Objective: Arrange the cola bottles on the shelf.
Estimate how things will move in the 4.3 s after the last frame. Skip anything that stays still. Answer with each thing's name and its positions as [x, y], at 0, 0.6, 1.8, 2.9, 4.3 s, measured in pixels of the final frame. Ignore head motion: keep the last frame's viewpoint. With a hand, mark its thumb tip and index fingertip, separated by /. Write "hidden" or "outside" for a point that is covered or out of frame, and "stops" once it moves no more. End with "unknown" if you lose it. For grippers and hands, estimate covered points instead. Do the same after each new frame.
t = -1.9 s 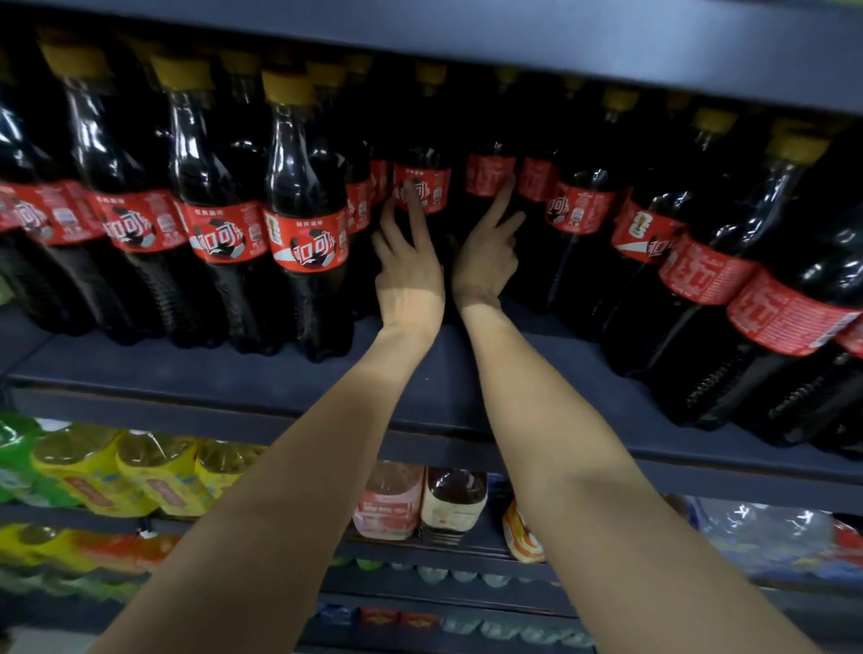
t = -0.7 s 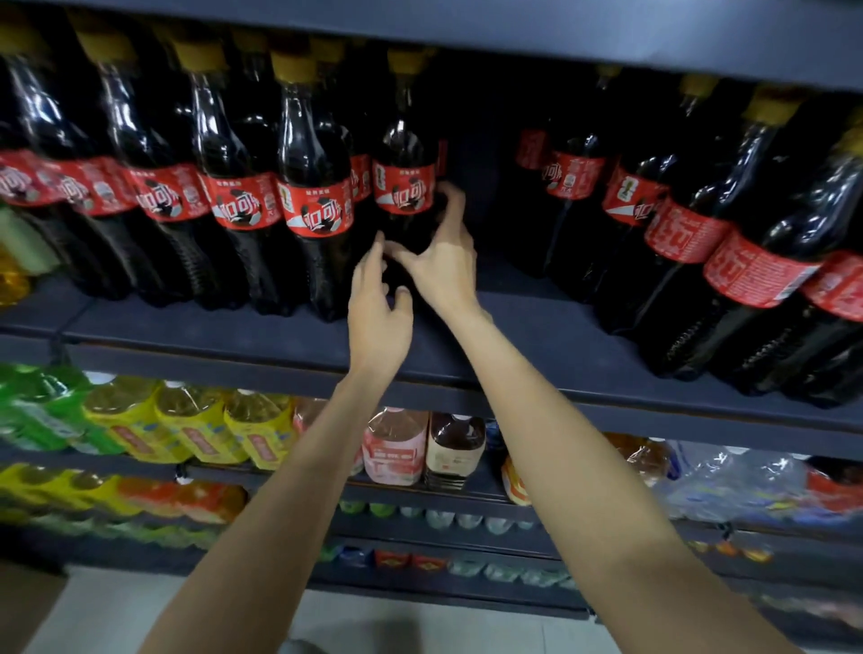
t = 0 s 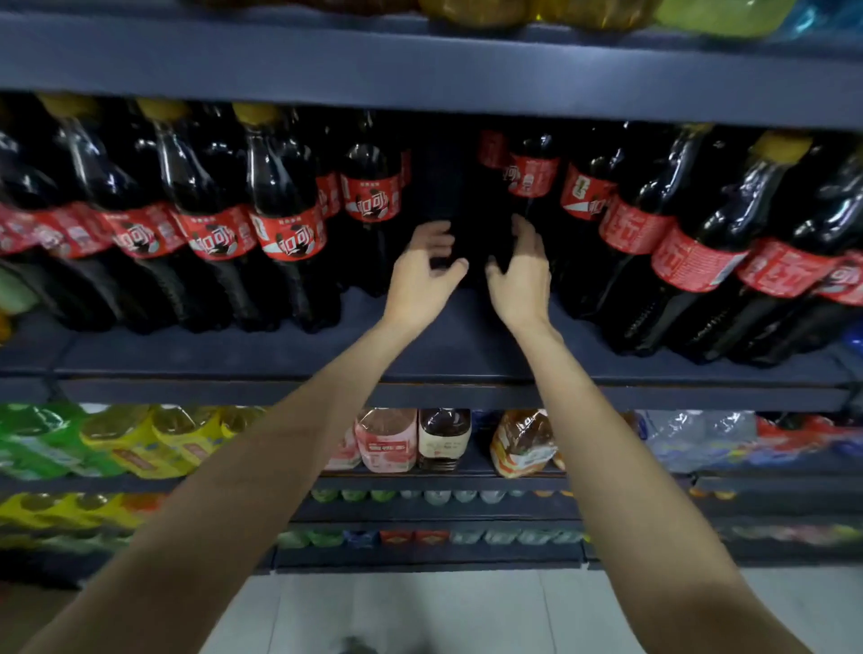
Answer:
cola bottle with red label: [531, 179] [513, 181] [437, 152] stops
left hand: [461, 261]/[446, 227] [511, 226]/[476, 201] [388, 267]/[368, 204] [493, 200]/[455, 158] [603, 271]/[584, 220]
right hand: [495, 259]/[518, 213] [499, 258]/[538, 196] [467, 197]/[520, 155] [474, 219]/[525, 163] [643, 306]/[726, 275]

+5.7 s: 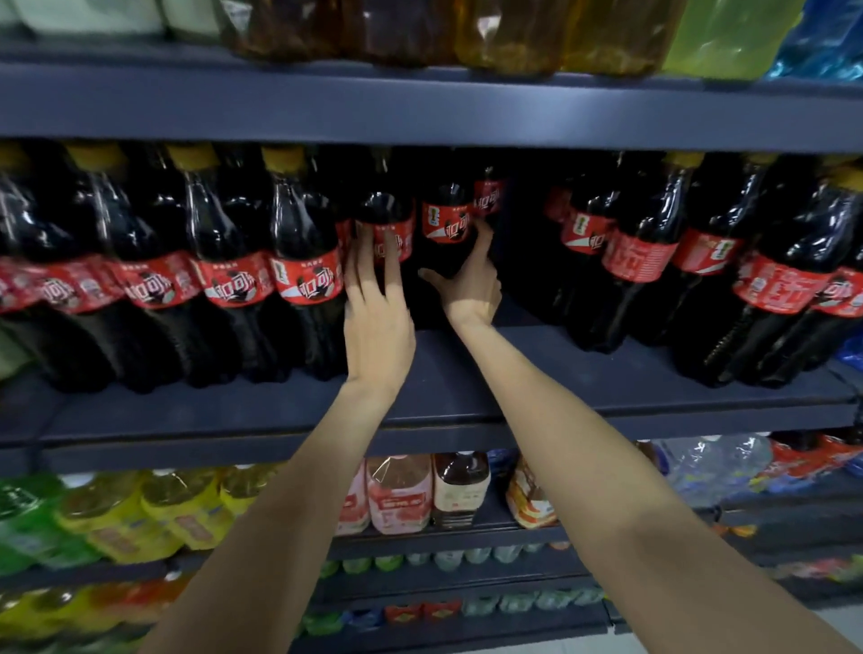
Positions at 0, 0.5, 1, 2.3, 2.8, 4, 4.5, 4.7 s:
cola bottle with red label: [587, 235] [587, 235] [586, 235] [410, 277] [396, 275] [380, 276] stops
cola bottle with red label: [636, 259] [636, 259] [637, 260] [475, 254] [473, 253] [441, 243] stops
left hand: [403, 317]/[379, 241] [417, 323]/[391, 258] [577, 283]/[549, 235] [427, 311]/[365, 248] [419, 332]/[368, 249] [494, 348]/[498, 318] [571, 254]/[530, 202] [576, 250]/[537, 195]
right hand: [423, 267]/[478, 219] [437, 279]/[468, 220] [618, 297]/[668, 272] [436, 280]/[501, 238] [438, 300]/[495, 256] [528, 316]/[547, 276] [622, 292]/[660, 248] [593, 295]/[659, 249]

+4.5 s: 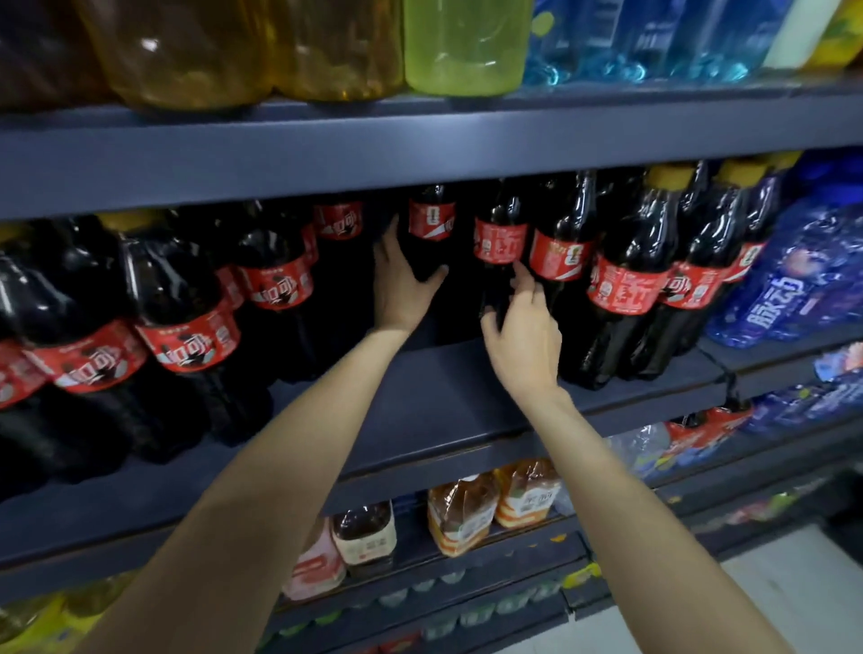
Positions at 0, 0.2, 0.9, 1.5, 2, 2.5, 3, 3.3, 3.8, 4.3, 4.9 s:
cola bottle with red label: [626, 289] [626, 289] [626, 289] [626, 289] [626, 289] [626, 289] [626, 289] [626, 289] [624, 287] [514, 309] [396, 317]
cola bottle with red label: [431, 224] [431, 224] [386, 261] [357, 248] [345, 243] hidden hidden hidden hidden hidden hidden
cola bottle with red label: [499, 245] [498, 245] [455, 260] [447, 268] [441, 269] [353, 281] [345, 276] [345, 276] [345, 276] hidden hidden
cola bottle with red label: [558, 258] [558, 258] [558, 258] [558, 258] [558, 258] [558, 258] [558, 258] [558, 258] [549, 259] [348, 338] [316, 330]
left hand: [444, 269]/[394, 219] [451, 264]/[402, 211] [421, 302]/[343, 237] [367, 300]/[354, 235] [367, 318]/[340, 246] [333, 362]/[281, 325] [368, 377]/[363, 340] [530, 339]/[527, 300] [563, 309]/[518, 247] [379, 390]/[298, 307] [352, 362]/[252, 311]
right hand: [493, 306]/[523, 256] [468, 311]/[521, 257] [437, 315]/[489, 249] [437, 327]/[480, 245] [415, 320]/[474, 250] [342, 337]/[380, 262] [370, 332]/[396, 264] [628, 349]/[640, 323] [567, 317]/[675, 276] [480, 361]/[557, 284] [388, 369]/[433, 283]

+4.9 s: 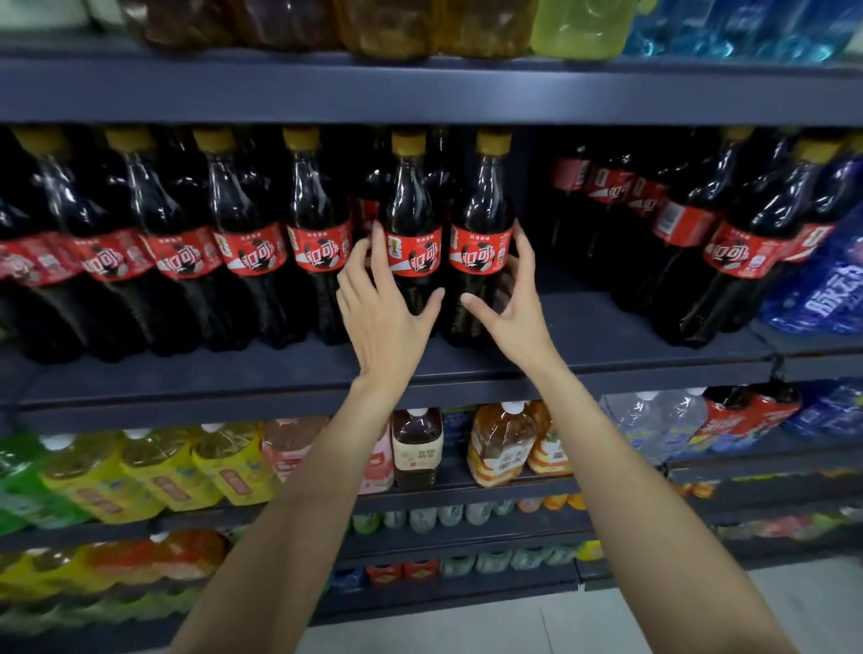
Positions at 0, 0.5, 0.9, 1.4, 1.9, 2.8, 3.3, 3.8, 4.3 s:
cola bottle with red label: [479, 252] [457, 246] [443, 243] stops
cola bottle with red label: [743, 253] [743, 253] [743, 253] [743, 253] [743, 253] [734, 257] [620, 245] [616, 241] [557, 208]
cola bottle with red label: [414, 253] [386, 248] [382, 246] [321, 247] [382, 246] stops
cola bottle with red label: [684, 227] [684, 227] [684, 227] [684, 227] [684, 227] [679, 229] [563, 232] [552, 233] [531, 231]
left hand: [437, 286]/[370, 230] [409, 277]/[342, 228] [401, 275]/[339, 231] [398, 293]/[308, 246] [449, 306]/[431, 267] [696, 260]/[636, 198] [578, 257]/[524, 193] [570, 274]/[507, 212] [537, 270]/[498, 213]
right hand: [464, 297]/[512, 230] [434, 290]/[486, 225] [419, 289]/[472, 226] [421, 287]/[476, 222] [494, 309]/[505, 267] [691, 281]/[770, 230] [594, 276]/[649, 216] [585, 288]/[640, 222] [540, 253]/[584, 191]

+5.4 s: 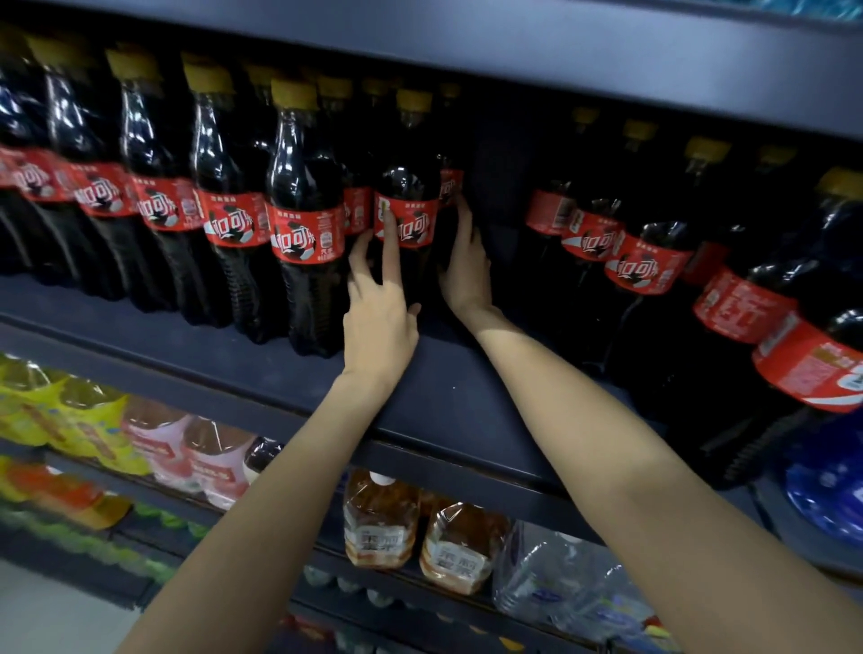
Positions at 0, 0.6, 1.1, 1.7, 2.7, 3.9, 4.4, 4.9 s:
cola bottle with red label: [407, 222] [417, 209] [426, 202] [426, 202] [426, 202] [426, 202] [426, 202] hidden
cola bottle with red label: [549, 216] [549, 216] [549, 216] [547, 217] [450, 244] [394, 223] stops
cola bottle with red label: [592, 239] [592, 239] [592, 239] [592, 239] [592, 239] [592, 239] [589, 239] [489, 267]
cola bottle with red label: [646, 267] [646, 267] [646, 267] [646, 267] [646, 267] [646, 267] [641, 270] [598, 278]
left hand: [415, 305]/[386, 215] [410, 292]/[394, 212] [423, 291]/[400, 234] [547, 274]/[520, 212] [438, 311]/[399, 241] [426, 348]/[389, 285] [581, 298]/[550, 227] [508, 319]/[454, 235]
right hand: [438, 259]/[457, 191] [418, 267]/[459, 199] [447, 266]/[460, 223] [615, 325]/[640, 290] [398, 259]/[473, 252] [432, 278]/[469, 247] [597, 331]/[689, 290] [548, 313]/[645, 275]

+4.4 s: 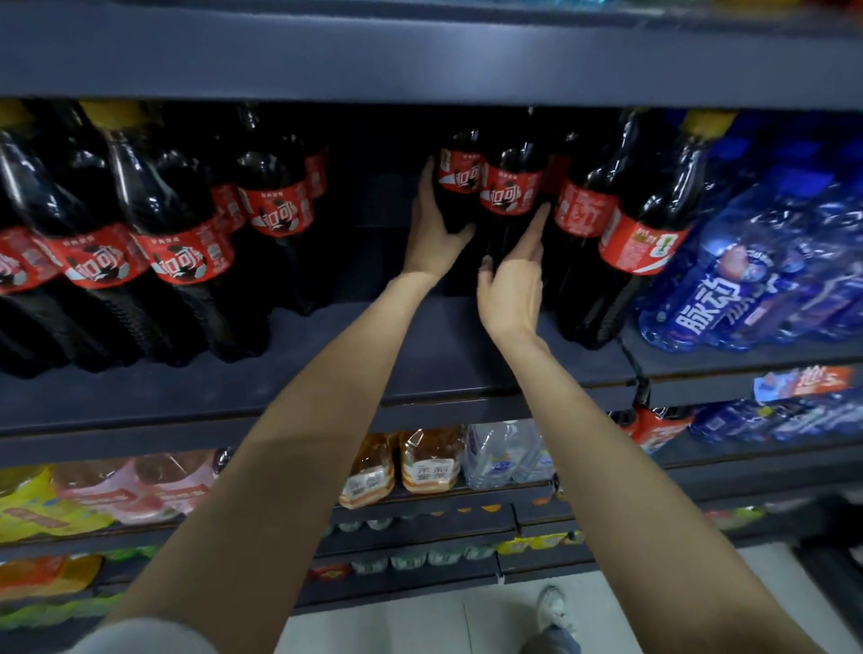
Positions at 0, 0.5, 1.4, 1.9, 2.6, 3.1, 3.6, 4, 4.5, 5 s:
cola bottle with red label: [461, 174] [384, 233] [278, 247] [269, 246] stops
cola bottle with red label: [510, 193] [477, 211] [370, 171] [357, 154] [357, 154] [357, 154] [357, 154] hidden hidden hidden
cola bottle with red label: [585, 213] [585, 213] [585, 213] [585, 213] [585, 213] [582, 211] [392, 230] [376, 236] [365, 238] [363, 235]
cola bottle with red label: [639, 245] [639, 245] [639, 245] [639, 245] [639, 245] [633, 246] [486, 208] [419, 176] [395, 175] [374, 173]
left hand: [469, 229]/[425, 168] [414, 273]/[341, 208] [326, 314]/[242, 255] [308, 316]/[240, 269] [467, 301]/[470, 266] [593, 262]/[550, 205] [415, 270]/[352, 219] [431, 262]/[322, 228] [383, 273]/[303, 229] [392, 290]/[313, 246]
right hand: [489, 256]/[549, 202] [446, 254]/[513, 198] [365, 239]/[399, 163] [355, 219]/[379, 154] [535, 280]/[534, 254] [606, 303]/[672, 244] [450, 252]/[505, 209] [396, 219]/[438, 180] [384, 241]/[411, 171] [363, 240]/[385, 179]

